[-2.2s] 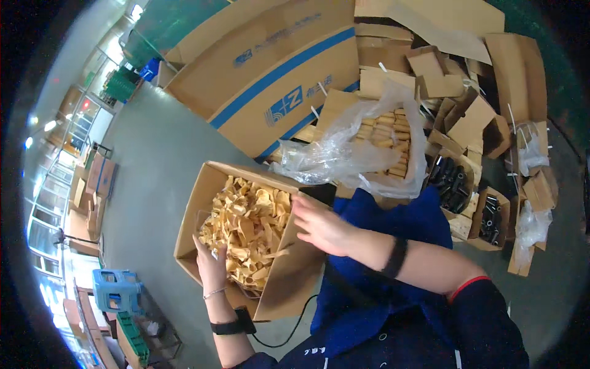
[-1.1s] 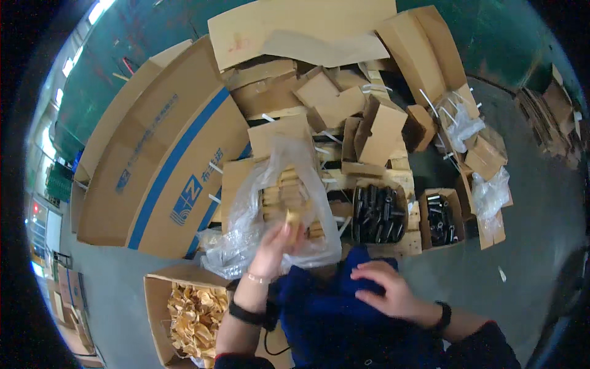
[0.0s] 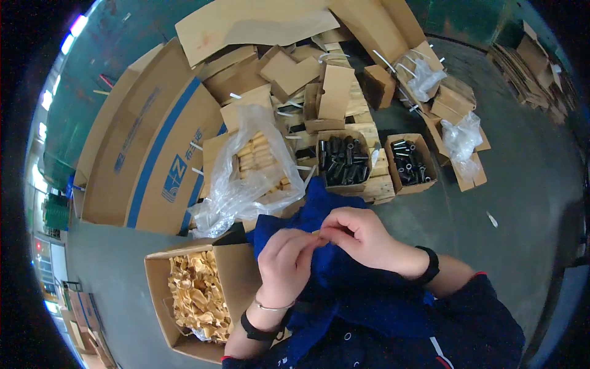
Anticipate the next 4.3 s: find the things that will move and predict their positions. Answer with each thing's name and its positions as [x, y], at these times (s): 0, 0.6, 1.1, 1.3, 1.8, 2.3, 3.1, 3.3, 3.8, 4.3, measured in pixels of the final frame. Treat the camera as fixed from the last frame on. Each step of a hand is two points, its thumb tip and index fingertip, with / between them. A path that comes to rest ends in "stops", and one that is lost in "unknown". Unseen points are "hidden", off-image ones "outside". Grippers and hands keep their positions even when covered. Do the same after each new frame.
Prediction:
black metal tube wrapped in brown paper: [319, 239] [324, 241] [305, 263] [316, 264] [328, 242] [329, 242] [334, 241] [335, 242] [336, 249] [335, 244]
torn strip of brown paper: hidden hidden [361, 200] [347, 229] hidden hidden hidden hidden hidden hidden
left hand: [312, 241]/[313, 235] [312, 243]/[313, 237] [281, 262]/[271, 272] [301, 259]/[285, 259] [326, 251]/[312, 246] [313, 243]/[309, 247] [323, 247]/[323, 250] stops
right hand: [324, 233]/[324, 231] [328, 249]/[328, 239] [365, 189]/[363, 192] [347, 215]/[336, 211] [329, 261]/[338, 245] [332, 255]/[335, 238] [337, 251]/[341, 238] [339, 251]/[342, 237] [339, 256]/[338, 244] [340, 239]/[339, 234]

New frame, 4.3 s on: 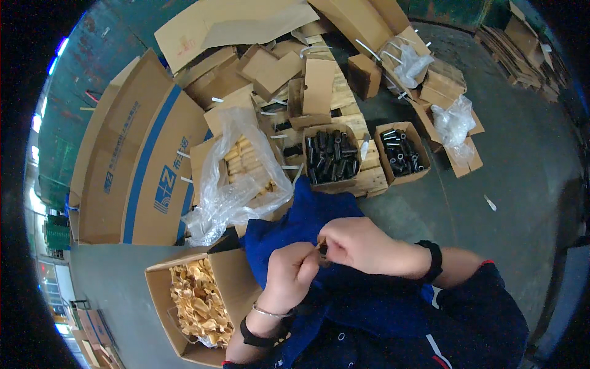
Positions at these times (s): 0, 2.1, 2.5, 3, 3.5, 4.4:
black metal tube wrapped in brown paper: hidden hidden hidden hidden [250, 166] [303, 243]
brown paper wrapper: hidden hidden hidden hidden [250, 166] [303, 243]
left hand: [315, 253]/[313, 260] [186, 323]/[194, 324] [189, 317]/[172, 313] [266, 153]/[265, 155] [243, 158]/[250, 151] [296, 248]/[295, 241]
right hand: [327, 244]/[326, 239] [229, 225]/[227, 242] [220, 300]/[211, 276] [307, 236]/[301, 218] [305, 229]/[298, 213] [308, 246]/[309, 239]

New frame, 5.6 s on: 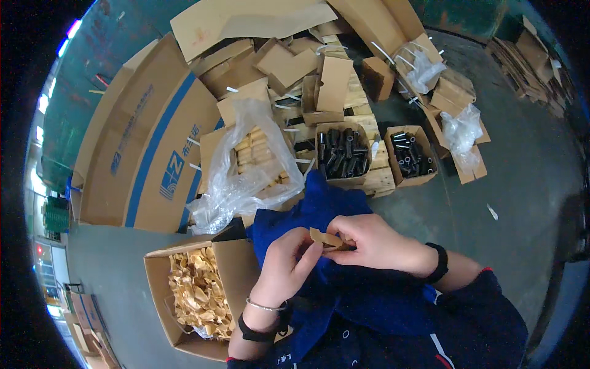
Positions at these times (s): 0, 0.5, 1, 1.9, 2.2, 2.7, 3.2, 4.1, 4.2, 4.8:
black metal tube wrapped in brown paper: [328, 241] [332, 237] [335, 239] [331, 237] [331, 237] [317, 243] [341, 229] hidden hidden hidden
brown paper wrapper: [326, 239] [331, 235] [339, 241] [340, 227] [345, 222] [337, 233] [326, 235] [185, 286] [178, 300] hidden
left hand: [319, 246]/[311, 244] [319, 243]/[312, 246] [326, 243]/[318, 248] [318, 237]/[319, 240] [313, 239]/[320, 237] [288, 243]/[301, 242] [315, 232]/[324, 236] [173, 300]/[179, 294] [170, 311]/[174, 306] [195, 296]/[182, 294]
right hand: [330, 255]/[338, 237] [334, 253]/[337, 236] [337, 233]/[339, 228] [345, 205]/[345, 218] [356, 200]/[355, 213] [351, 218]/[351, 197] [339, 242]/[332, 228] [379, 157]/[369, 150] [306, 191]/[296, 190] [258, 255]/[242, 232]

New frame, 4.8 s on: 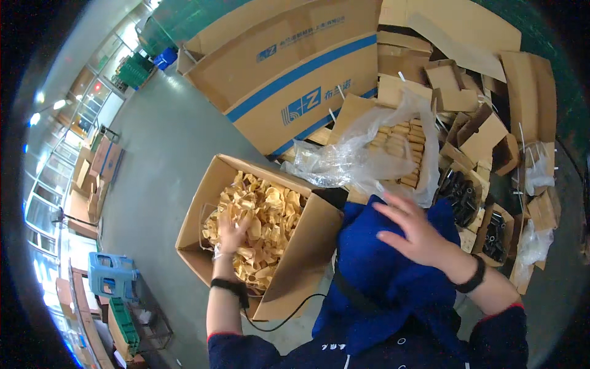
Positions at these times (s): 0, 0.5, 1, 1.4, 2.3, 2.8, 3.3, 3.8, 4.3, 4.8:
black metal tube wrapped in brown paper: hidden hidden hidden hidden [449, 274] [448, 264] [456, 258] [456, 283] [449, 271] [447, 269]
left hand: [247, 221]/[232, 209] [264, 230]/[263, 223] [408, 163]/[407, 157] [410, 158]/[408, 150] [443, 280]/[447, 247] [439, 264]/[445, 259] [450, 262]/[452, 262] [449, 275]/[438, 266] [448, 268]/[441, 260] [434, 258]/[439, 263]
right hand: [381, 239]/[380, 208] [425, 245]/[428, 228] [424, 252]/[426, 236] [428, 249]/[431, 234] [459, 264]/[454, 266] [450, 268]/[451, 263] [465, 255]/[461, 253] [480, 243]/[474, 247] [438, 286]/[450, 280] [437, 284]/[445, 274]

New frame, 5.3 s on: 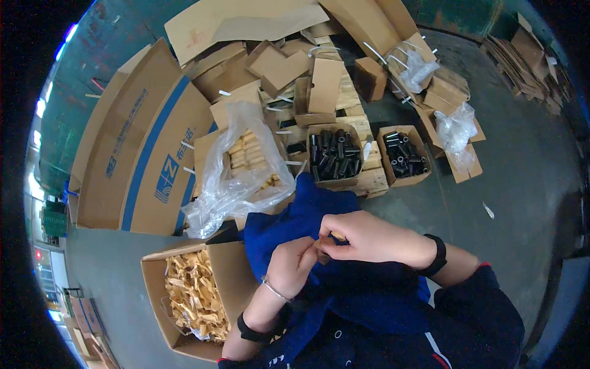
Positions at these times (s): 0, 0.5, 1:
right hand: [325, 250]/[331, 236] [331, 227]/[331, 235] [333, 257]/[332, 243]

